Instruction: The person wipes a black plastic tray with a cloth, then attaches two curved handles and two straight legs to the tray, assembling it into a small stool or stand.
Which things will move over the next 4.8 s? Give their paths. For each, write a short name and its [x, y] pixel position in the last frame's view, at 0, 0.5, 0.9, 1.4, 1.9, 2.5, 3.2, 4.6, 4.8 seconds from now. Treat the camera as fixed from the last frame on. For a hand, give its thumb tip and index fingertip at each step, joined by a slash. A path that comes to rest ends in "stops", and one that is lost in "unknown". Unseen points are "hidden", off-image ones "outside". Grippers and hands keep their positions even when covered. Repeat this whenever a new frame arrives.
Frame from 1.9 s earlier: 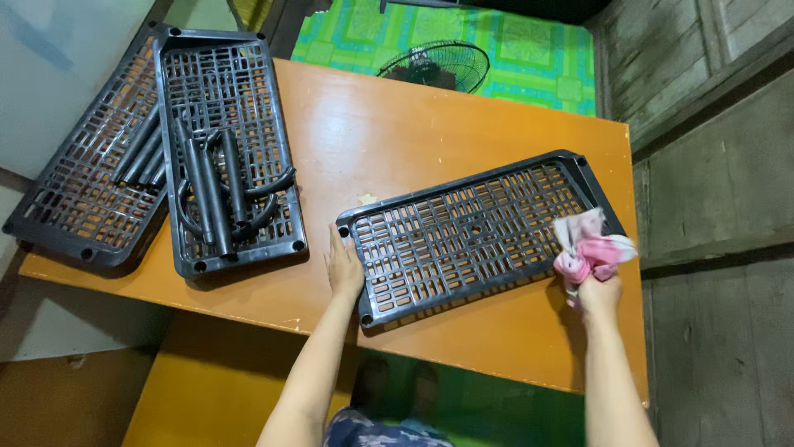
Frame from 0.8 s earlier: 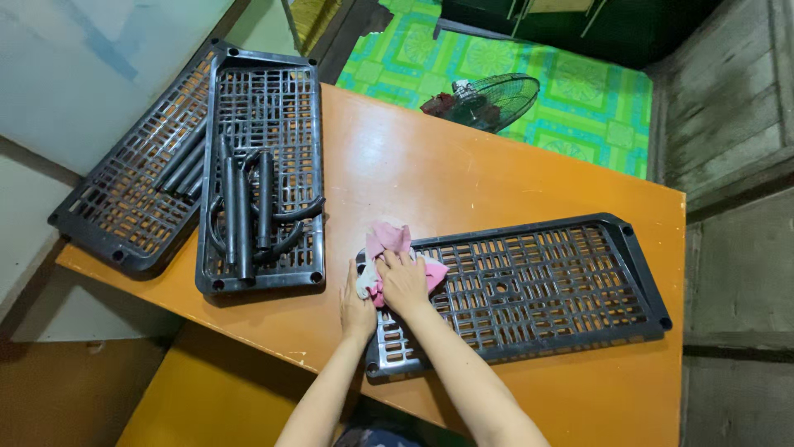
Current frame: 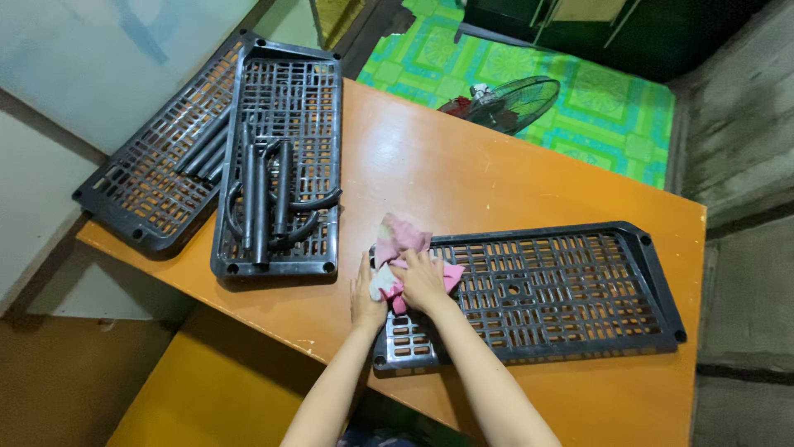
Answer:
pink and white cloth: [408, 261] [416, 257] [484, 250] [623, 252] [629, 264] [661, 336] [530, 342] [379, 274] [378, 256]
left hand: [383, 284]/[363, 254] [385, 287]/[369, 254] [413, 290]/[403, 262] [419, 291]/[410, 261] [419, 291]/[412, 262] [421, 290]/[415, 260] [421, 292]/[416, 265] [364, 295]/[377, 286] [364, 299]/[372, 294]
right hand: [404, 286]/[389, 269] [404, 271]/[397, 260] [471, 266]/[469, 253] [606, 250]/[611, 246] [612, 255]/[622, 256] [626, 345]/[644, 336] [519, 355]/[520, 346] [361, 313]/[364, 287] [363, 290]/[363, 263]

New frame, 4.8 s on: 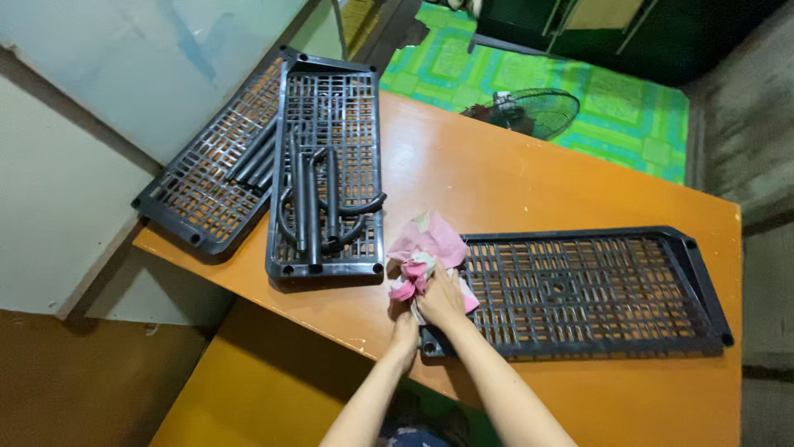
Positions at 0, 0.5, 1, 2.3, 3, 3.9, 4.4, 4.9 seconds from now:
pink and white cloth: [427, 260] [422, 251] [576, 303] [732, 347] [686, 274] [713, 337] [602, 339] [648, 363]
left hand: [412, 301]/[418, 297] [420, 303]/[418, 306] [425, 304]/[420, 289] [565, 343]/[566, 309] [571, 350]/[571, 318] [577, 350]/[578, 317] [570, 355]/[574, 318] [565, 341]/[579, 318]
right hand: [414, 292]/[412, 266] [416, 267]/[416, 250] [573, 326]/[580, 322] [702, 363]/[712, 353] [673, 279]/[681, 273] [695, 352]/[721, 345] [593, 358]/[628, 340] [627, 357]/[644, 353]

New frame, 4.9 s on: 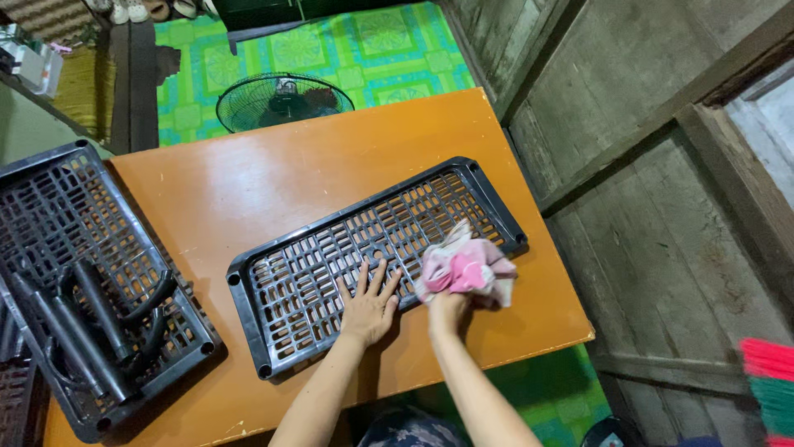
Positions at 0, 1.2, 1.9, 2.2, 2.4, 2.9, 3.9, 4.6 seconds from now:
black plastic lattice tray: [376, 258] [386, 250] [369, 225] [363, 228] [366, 233] [364, 217] [366, 239] [360, 222]
pink and white cloth: [465, 269] [455, 219] [337, 315] [375, 257] [400, 240] [361, 267] [435, 219] [375, 293]
left hand: [396, 299]/[398, 271] [278, 330]/[233, 313] [295, 322]/[316, 317] [293, 324]/[318, 319] [300, 327]/[318, 320] [298, 316]/[320, 311] [262, 328]/[282, 322] [271, 327]/[300, 306]
right hand: [448, 277]/[461, 262] [443, 217]/[447, 202] [327, 319]/[332, 299] [364, 257]/[370, 242] [380, 224]/[381, 227] [341, 285]/[346, 272] [410, 202]/[409, 212] [370, 301]/[382, 279]

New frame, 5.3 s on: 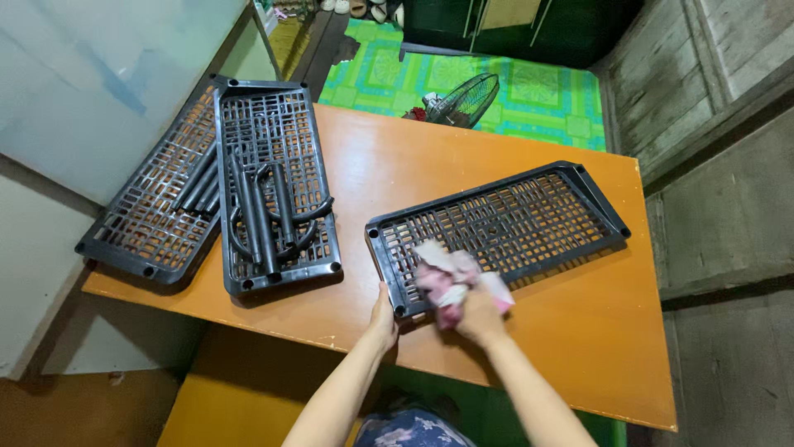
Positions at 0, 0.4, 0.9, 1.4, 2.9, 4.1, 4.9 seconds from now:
black plastic lattice tray: [494, 232] [490, 233] [484, 238] [496, 240] [487, 231] [475, 225] [475, 225]
pink and white cloth: [457, 283] [406, 301] [585, 276] [513, 281] [632, 317] stops
curved black plastic handle: [287, 219] [287, 219] [287, 219] [287, 219] [289, 221] [292, 216] [316, 167]
left hand: [382, 283]/[404, 282] [388, 285]/[409, 286] [396, 289]/[380, 285] [508, 297]/[510, 280] [308, 226]/[291, 211] [276, 239]/[249, 209] [269, 240]/[239, 211]
right hand: [458, 314]/[458, 302] [408, 331]/[409, 318] [573, 277]/[587, 262] [497, 298]/[498, 282] [450, 303]/[434, 268] [325, 232]/[311, 211] [329, 203]/[328, 191]

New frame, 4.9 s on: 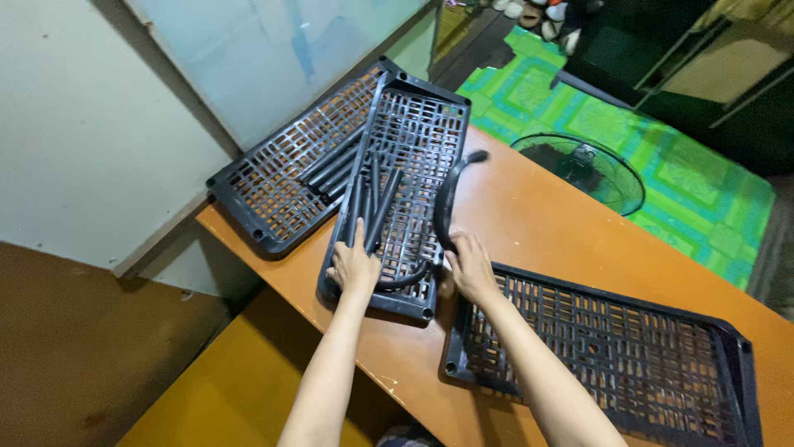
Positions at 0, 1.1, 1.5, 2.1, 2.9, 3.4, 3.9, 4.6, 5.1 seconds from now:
black plastic lattice tray: [595, 354] [595, 354] [596, 351] [607, 359] [619, 360] [616, 359] [614, 356] [617, 354] [623, 353]
curved black plastic handle: [444, 202] [561, 302] [572, 322] [581, 337] [531, 328] [511, 339] [503, 321] [492, 314] [524, 333]
left hand: [372, 257]/[358, 218] [434, 279]/[431, 250] [465, 302]/[465, 280] [477, 318]/[469, 296] [484, 331]/[480, 320] [484, 332]/[479, 321] [485, 329]/[479, 316] [492, 334]/[485, 316] [494, 328]/[487, 316]
right hand: [449, 253]/[453, 240] [591, 333]/[563, 325] [590, 347]/[581, 345] [599, 357]/[592, 349] [533, 342]/[538, 331] [514, 361]/[530, 345] [501, 341]/[509, 301] [488, 307]/[490, 306] [517, 360]/[532, 322]

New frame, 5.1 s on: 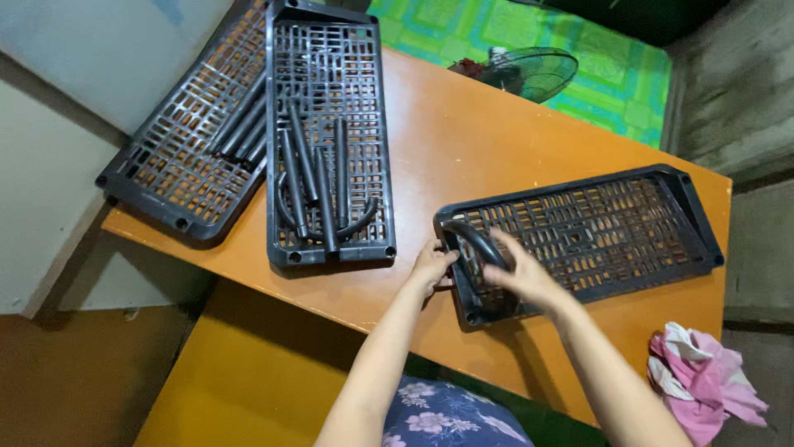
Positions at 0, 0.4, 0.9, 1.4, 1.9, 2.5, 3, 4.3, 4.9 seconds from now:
curved black plastic handle: [486, 248] [486, 259] [482, 261] [478, 261] [457, 270] [464, 267] [474, 271] [505, 258] [497, 252]
left hand: [458, 253]/[450, 243] [456, 257]/[451, 254] [455, 270]/[453, 267] [455, 273]/[453, 268] [458, 272]/[453, 257] [439, 263]/[439, 254] [503, 252]/[491, 251] [440, 222]/[463, 221] [446, 223]/[461, 219]
right hand: [485, 274]/[491, 235] [486, 289]/[485, 297] [478, 291]/[477, 294] [478, 289]/[478, 294] [455, 303]/[470, 298] [462, 302]/[476, 296] [455, 294]/[470, 277] [498, 300]/[524, 266] [487, 256]/[494, 231]

